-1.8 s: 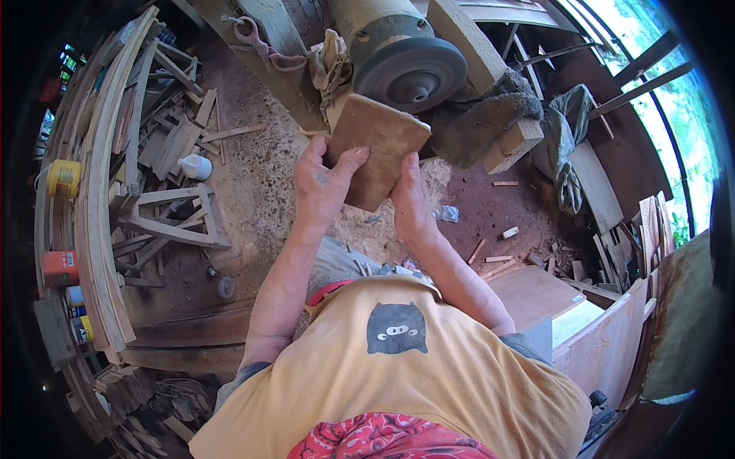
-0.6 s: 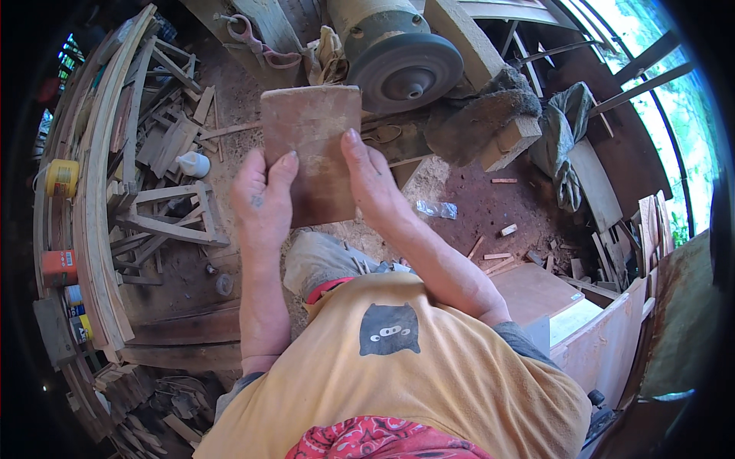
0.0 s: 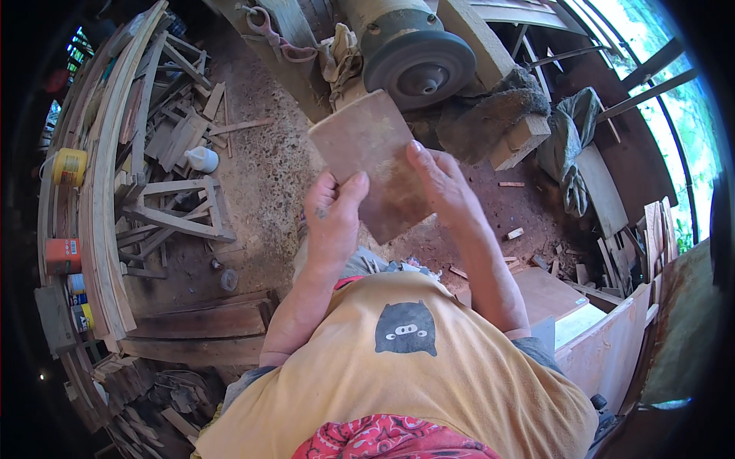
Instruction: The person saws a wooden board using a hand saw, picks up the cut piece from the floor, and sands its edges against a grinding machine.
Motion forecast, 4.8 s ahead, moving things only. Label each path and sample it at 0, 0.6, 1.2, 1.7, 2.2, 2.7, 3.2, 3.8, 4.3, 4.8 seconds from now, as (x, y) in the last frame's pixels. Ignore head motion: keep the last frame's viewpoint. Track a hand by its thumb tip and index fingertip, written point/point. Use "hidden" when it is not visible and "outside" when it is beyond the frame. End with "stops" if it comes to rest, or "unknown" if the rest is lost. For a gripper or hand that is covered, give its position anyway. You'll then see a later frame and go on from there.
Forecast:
small rectangular wooden board: (374, 165) (399, 171) (404, 171) (391, 170) (391, 170) (380, 202) (399, 222) (386, 219) (388, 212) (392, 189)
left hand: (358, 171)/(362, 165) (391, 171)/(399, 155) (397, 146)/(404, 147) (381, 135)/(385, 144) (371, 140)/(361, 161) (370, 170)/(356, 187) (316, 136)/(326, 137) (360, 207)/(365, 207) (360, 193)/(361, 178) (363, 189)/(379, 190)
right hand: (416, 138)/(397, 156) (437, 148)/(434, 157) (422, 180)/(410, 181) (399, 170)/(396, 162) (395, 179)/(391, 156) (445, 164)/(425, 158) (451, 208)/(436, 197) (427, 209)/(443, 199) (416, 218)/(414, 212) (419, 205)/(408, 200)

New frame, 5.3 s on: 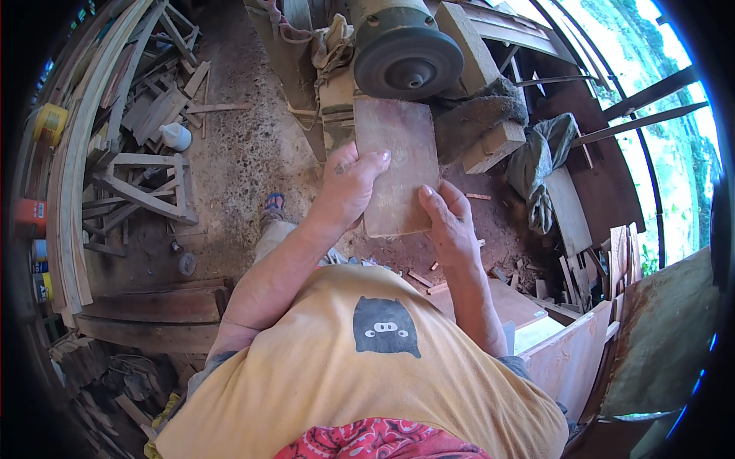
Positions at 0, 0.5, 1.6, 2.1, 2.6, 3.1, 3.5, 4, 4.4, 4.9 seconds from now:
small rectangular wooden board: (397, 165) (398, 153) (406, 155) (404, 153) (384, 163) (371, 173) (402, 178) (362, 186) (307, 143) (276, 130)
left hand: (385, 150)/(396, 143) (389, 135)/(401, 133) (395, 136)/(405, 133) (394, 136)/(404, 136) (371, 158)/(381, 152) (350, 192)/(359, 182) (363, 213)/(382, 163) (356, 212)/(349, 146) (322, 212)/(284, 112) (233, 131)/(271, 96)
right hand: (426, 184)/(414, 180) (429, 167)/(418, 164) (437, 164)/(428, 163) (436, 166)/(425, 165) (411, 187)/(400, 183) (384, 194)/(384, 182) (416, 171)/(395, 181) (375, 168)/(360, 180) (326, 173)/(317, 153) (287, 152)/(290, 142)

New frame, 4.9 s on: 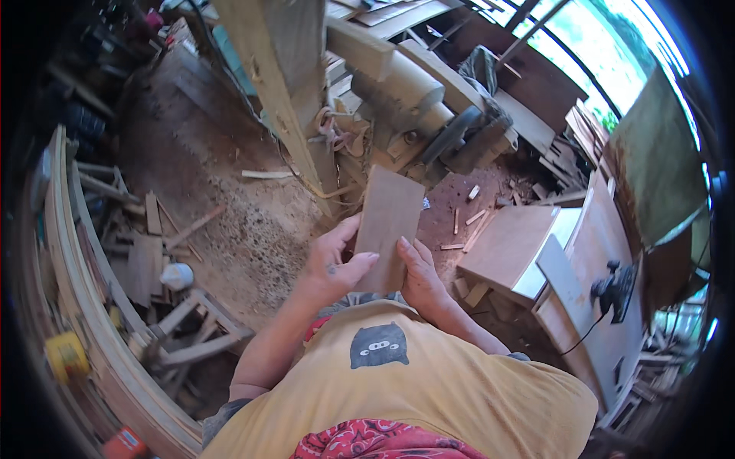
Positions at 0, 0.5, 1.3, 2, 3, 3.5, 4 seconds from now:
small rectangular wooden board: (387, 227) (431, 180) (425, 167) (441, 198) (413, 188) (440, 259) (431, 288)
left hand: (372, 251)/(368, 206) (418, 203)/(428, 175) (408, 185)/(428, 160) (420, 202)/(432, 197) (394, 196)/(401, 198) (309, 199)/(317, 179) outside
right hand: (401, 237)/(385, 227) (401, 188)/(389, 178) (411, 179)/(399, 168) (415, 221)/(439, 202) (397, 195)/(408, 187) (448, 281)/(452, 256) (435, 290)/(435, 285)

